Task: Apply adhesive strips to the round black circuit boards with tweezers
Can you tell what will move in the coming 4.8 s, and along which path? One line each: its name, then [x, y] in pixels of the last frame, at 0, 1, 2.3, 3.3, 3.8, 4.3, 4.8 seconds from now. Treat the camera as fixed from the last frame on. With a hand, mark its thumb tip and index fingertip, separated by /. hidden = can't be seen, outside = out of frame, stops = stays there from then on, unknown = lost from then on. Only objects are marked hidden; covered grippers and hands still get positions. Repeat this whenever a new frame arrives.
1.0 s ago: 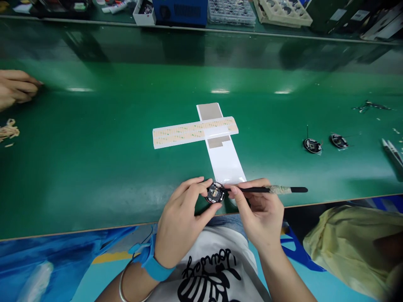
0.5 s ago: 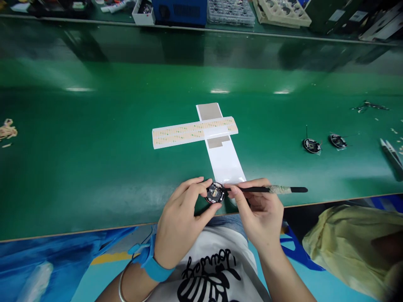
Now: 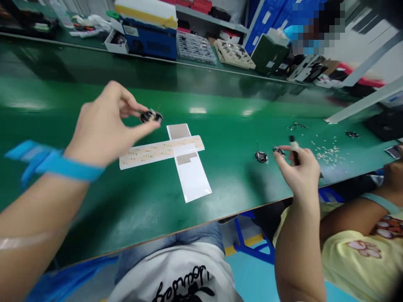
black tweezers with taped handle: [295, 151] [221, 141] [230, 154] [233, 192] [233, 191] [198, 216] [190, 217]
round black circuit board: [151, 117] [53, 119] stops
round black circuit board: [261, 157] [261, 157] [261, 157] [181, 206] stops
small grey adhesive strip: hidden hidden [199, 166] [191, 192] [193, 192] [195, 176] hidden
left hand: [135, 111]/[133, 109] [181, 171]/[194, 167] [174, 218]/[173, 183] [181, 207]/[179, 196] [182, 206]/[181, 197] [179, 202]/[181, 205] [177, 200]/[180, 204]
right hand: [274, 152]/[279, 149] [217, 139]/[209, 154] [213, 158]/[219, 154] [210, 192]/[215, 190] [210, 190]/[216, 188] [192, 205]/[186, 202] [189, 202]/[182, 203]

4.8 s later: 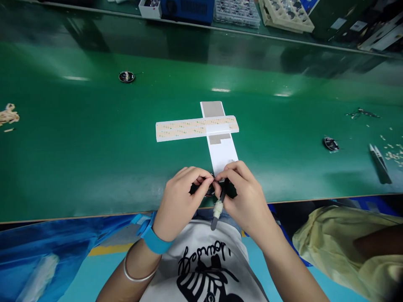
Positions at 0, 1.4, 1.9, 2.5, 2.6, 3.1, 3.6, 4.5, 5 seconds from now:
black tweezers with taped handle: [222, 197] [224, 194] [239, 206] [292, 198] [291, 199] [283, 204] [283, 207] [306, 236] [273, 206]
round black circuit board: [203, 186] [208, 187] [210, 186] [213, 189] stops
small grey adhesive strip: hidden hidden [242, 165] [236, 185] [236, 187] [222, 193] [225, 194] [229, 200] hidden
left hand: [209, 179]/[212, 183] [209, 192]/[212, 179] [210, 194]/[212, 179] [215, 198]/[226, 197] [215, 197]/[225, 198] [216, 195]/[222, 192] [214, 194]/[222, 196] [214, 201]/[221, 200] [215, 206]/[221, 209]
right hand: [221, 183]/[214, 183] [220, 181]/[211, 178] [230, 184]/[224, 186] [264, 191]/[272, 193] [262, 191]/[267, 193] [255, 198]/[263, 199] [253, 200]/[263, 201] [259, 217]/[271, 229] [265, 197]/[268, 196]

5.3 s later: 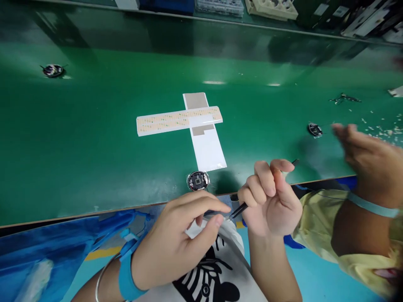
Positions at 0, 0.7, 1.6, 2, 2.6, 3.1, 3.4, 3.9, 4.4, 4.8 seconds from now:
black tweezers with taped handle: [261, 191] [276, 199] [271, 194] [260, 192] [254, 195] [253, 193] [252, 198] [250, 202] [253, 198] [252, 198]
small grey adhesive strip: hidden hidden [220, 188] [211, 181] hidden hidden hidden hidden hidden hidden
left hand: [218, 216]/[232, 213] [254, 233]/[247, 243] [201, 197]/[206, 195] [206, 191]/[214, 192] [199, 183]/[203, 184] stops
right hand: [273, 169]/[280, 170] [279, 188]/[253, 201] [247, 190]/[251, 189] [231, 187]/[240, 183] [226, 188]/[231, 184] [225, 186]/[231, 182] [222, 189]/[231, 184] [219, 192]/[225, 186] [221, 191]/[229, 185] [222, 190]/[229, 184]

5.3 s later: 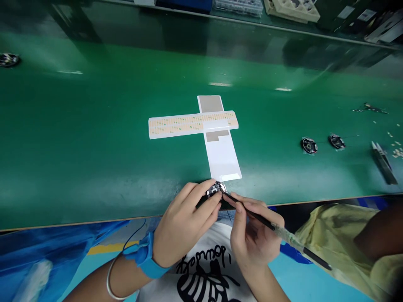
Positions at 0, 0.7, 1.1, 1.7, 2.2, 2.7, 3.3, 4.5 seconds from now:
black tweezers with taped handle: [273, 226] [276, 227] [320, 179] [258, 96] [258, 99] [273, 191] stops
left hand: [214, 202]/[221, 194] [214, 202]/[221, 190] [218, 202]/[222, 180] [194, 161]/[193, 139] [194, 159]/[192, 139] [214, 200]/[218, 174] [213, 196]/[215, 180] [214, 198]/[221, 189]
right hand: [234, 208]/[247, 206] [239, 207]/[253, 205] [273, 168]/[290, 164] [242, 102]/[250, 101] [246, 101]/[252, 100] [242, 189]/[250, 188] [242, 188]/[249, 187] [239, 190]/[247, 187]

